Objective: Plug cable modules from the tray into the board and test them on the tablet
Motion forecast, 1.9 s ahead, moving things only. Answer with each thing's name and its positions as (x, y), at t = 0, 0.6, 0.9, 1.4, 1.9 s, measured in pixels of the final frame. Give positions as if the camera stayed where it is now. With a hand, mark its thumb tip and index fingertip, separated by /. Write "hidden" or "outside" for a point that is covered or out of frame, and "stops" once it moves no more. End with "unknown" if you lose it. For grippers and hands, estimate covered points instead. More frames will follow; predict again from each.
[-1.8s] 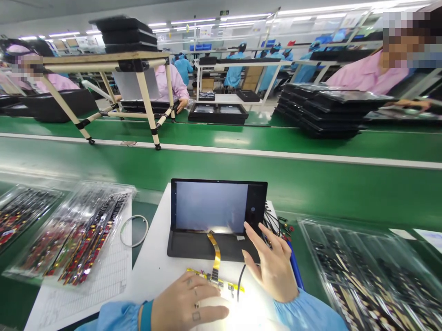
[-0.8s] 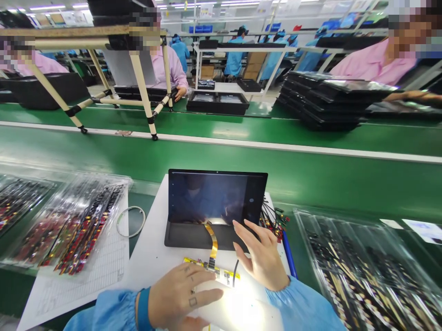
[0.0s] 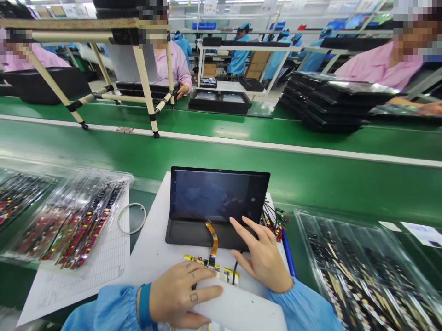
white foam block: (236, 307) (232, 299) (232, 297) (235, 304) (237, 307)
left hand: (212, 323)/(221, 289) (213, 326)/(219, 288) (212, 326)/(220, 288) (213, 322)/(221, 287) (210, 315)/(221, 287)
right hand: (233, 244)/(229, 220) (240, 246)/(237, 225) (244, 248)/(245, 228) (248, 244)/(250, 223) (241, 248)/(240, 227)

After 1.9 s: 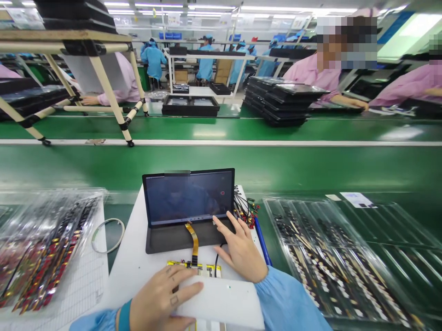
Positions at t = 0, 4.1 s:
white foam block: (218, 300) (265, 306)
black flat flex cable module: (216, 263) (230, 285)
left hand: (193, 315)/(201, 285) (191, 317)/(199, 325)
right hand: (216, 242)/(214, 223) outside/(227, 328)

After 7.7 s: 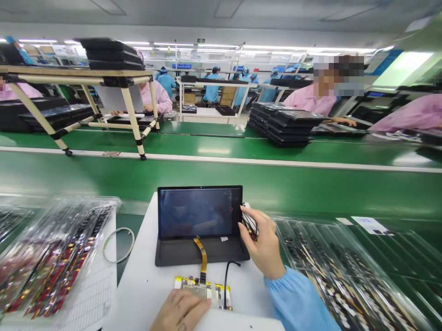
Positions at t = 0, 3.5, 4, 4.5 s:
white foam block: (235, 323) (202, 325) (204, 326) (216, 321)
left hand: outside/(209, 297) (205, 325)/(217, 314) (205, 328)/(216, 310) (208, 323)/(219, 317)

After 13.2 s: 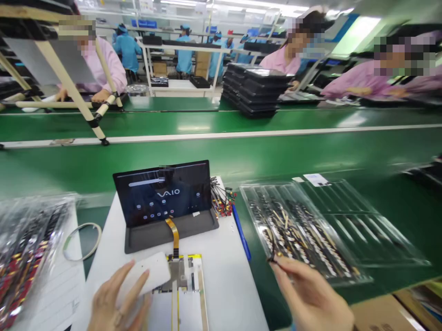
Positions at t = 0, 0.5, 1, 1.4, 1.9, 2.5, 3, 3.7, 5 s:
white foam block: (140, 279) (131, 280) (131, 280) (131, 280) (133, 279) (132, 291) (177, 299) (195, 287) hidden
thin gray cable module: (271, 245) (202, 254) (200, 251) stops
left hand: (139, 294)/(150, 272) (184, 294)/(191, 282) (180, 291)/(191, 281) (187, 296)/(194, 279) (147, 296)/(151, 271) (122, 297)/(133, 276) (168, 303)/(177, 280) (181, 295)/(192, 282) unknown
right hand: (273, 266)/(280, 258) (205, 281)/(198, 282) (204, 279)/(196, 279) (202, 279)/(193, 278) (211, 292)/(202, 268) (168, 242)/(161, 216) (222, 239)/(213, 223) (224, 236)/(220, 225) (199, 217)/(194, 198)

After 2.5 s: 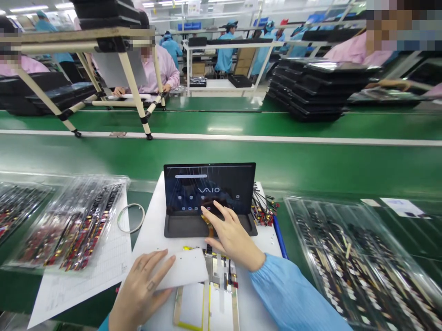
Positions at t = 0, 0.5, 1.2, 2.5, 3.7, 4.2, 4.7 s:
white foam block: (174, 270) (221, 291) (237, 287) hidden hidden (242, 288) hidden
left hand: (165, 273)/(174, 258) (210, 293)/(217, 274) (220, 290)/(231, 282) unknown
right hand: (204, 236)/(201, 210) (269, 247)/(259, 228) (269, 245)/(263, 233) (241, 219)/(241, 199) (256, 218)/(262, 198) (251, 202)/(258, 182) (247, 194)/(249, 173)

